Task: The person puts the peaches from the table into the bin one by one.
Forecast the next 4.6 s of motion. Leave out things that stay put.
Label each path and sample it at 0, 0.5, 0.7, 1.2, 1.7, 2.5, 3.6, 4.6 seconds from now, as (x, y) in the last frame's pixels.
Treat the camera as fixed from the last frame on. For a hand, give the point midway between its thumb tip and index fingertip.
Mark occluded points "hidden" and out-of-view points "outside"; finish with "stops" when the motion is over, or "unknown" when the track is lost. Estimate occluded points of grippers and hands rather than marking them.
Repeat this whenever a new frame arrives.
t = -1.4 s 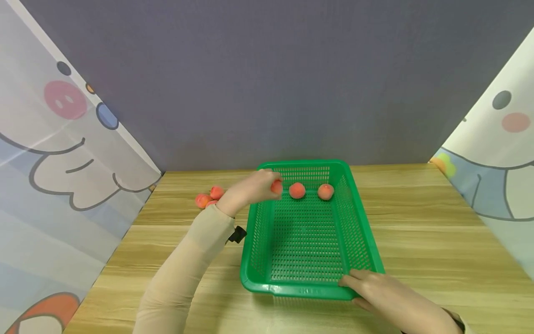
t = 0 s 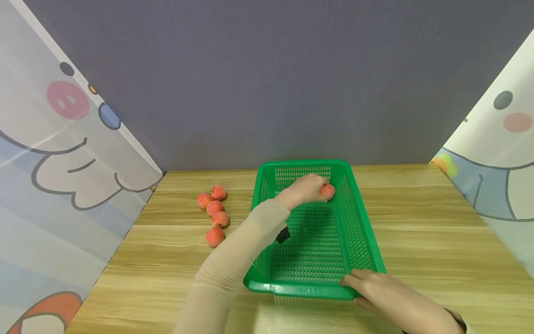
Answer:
pink-orange peach: (323, 192) (330, 197) (333, 201) (333, 206) (333, 209) stops
left hand: (329, 196) (339, 202) (341, 206) (341, 211) (341, 216) (342, 216) (336, 210) (311, 207)

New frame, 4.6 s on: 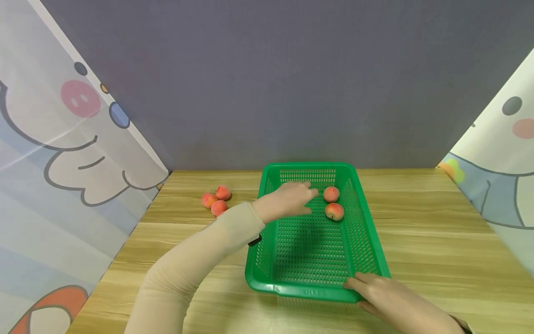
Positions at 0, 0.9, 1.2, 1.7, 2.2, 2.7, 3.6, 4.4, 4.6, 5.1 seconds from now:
left hand: (315, 208) (279, 195) (264, 196) (244, 206) (234, 220) (227, 229) (221, 233) (224, 229) (224, 229) (220, 234)

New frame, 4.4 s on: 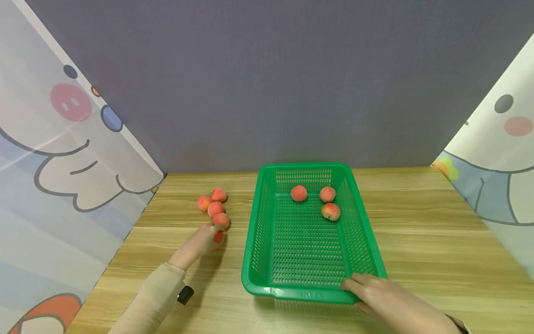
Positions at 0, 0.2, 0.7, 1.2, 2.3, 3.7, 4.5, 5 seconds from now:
pink-orange peach: (217, 238) (217, 237) (217, 233) (220, 222) (237, 200) (289, 185) (311, 195) (312, 200)
left hand: (220, 231) (220, 232) (216, 236) (219, 227) (239, 203) (292, 191) (314, 197) (312, 205)

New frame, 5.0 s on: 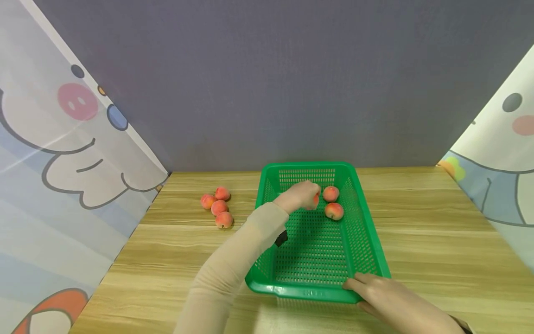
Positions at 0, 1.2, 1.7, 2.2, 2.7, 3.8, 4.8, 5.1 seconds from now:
pink-orange peach: (315, 199) (307, 208) (307, 210) stops
left hand: (315, 204) (313, 211) (311, 212) (309, 214) (310, 213) (316, 207) (314, 203) (307, 206)

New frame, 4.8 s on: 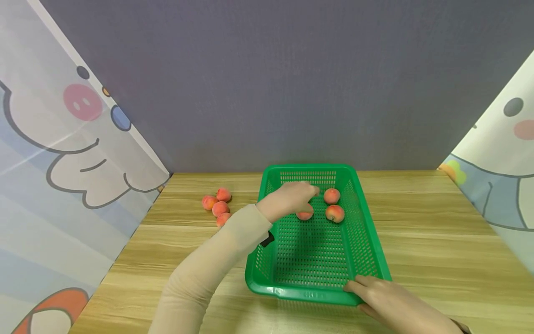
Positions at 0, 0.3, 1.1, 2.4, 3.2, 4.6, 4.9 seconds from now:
left hand: (315, 205) (308, 207) (279, 203) (234, 208) (226, 219) (228, 225) (229, 226)

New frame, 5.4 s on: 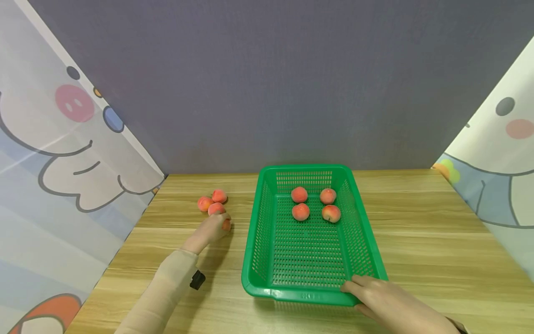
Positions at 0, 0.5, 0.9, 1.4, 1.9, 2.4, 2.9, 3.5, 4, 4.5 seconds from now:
pink-orange peach: (225, 224) (226, 218) (228, 214) (234, 204) (243, 196) (259, 192) (277, 191) (298, 195) (314, 200) (328, 208)
left hand: (224, 228) (226, 223) (228, 218) (235, 209) (245, 201) (258, 198) (279, 195) (302, 201) (319, 205) (333, 215)

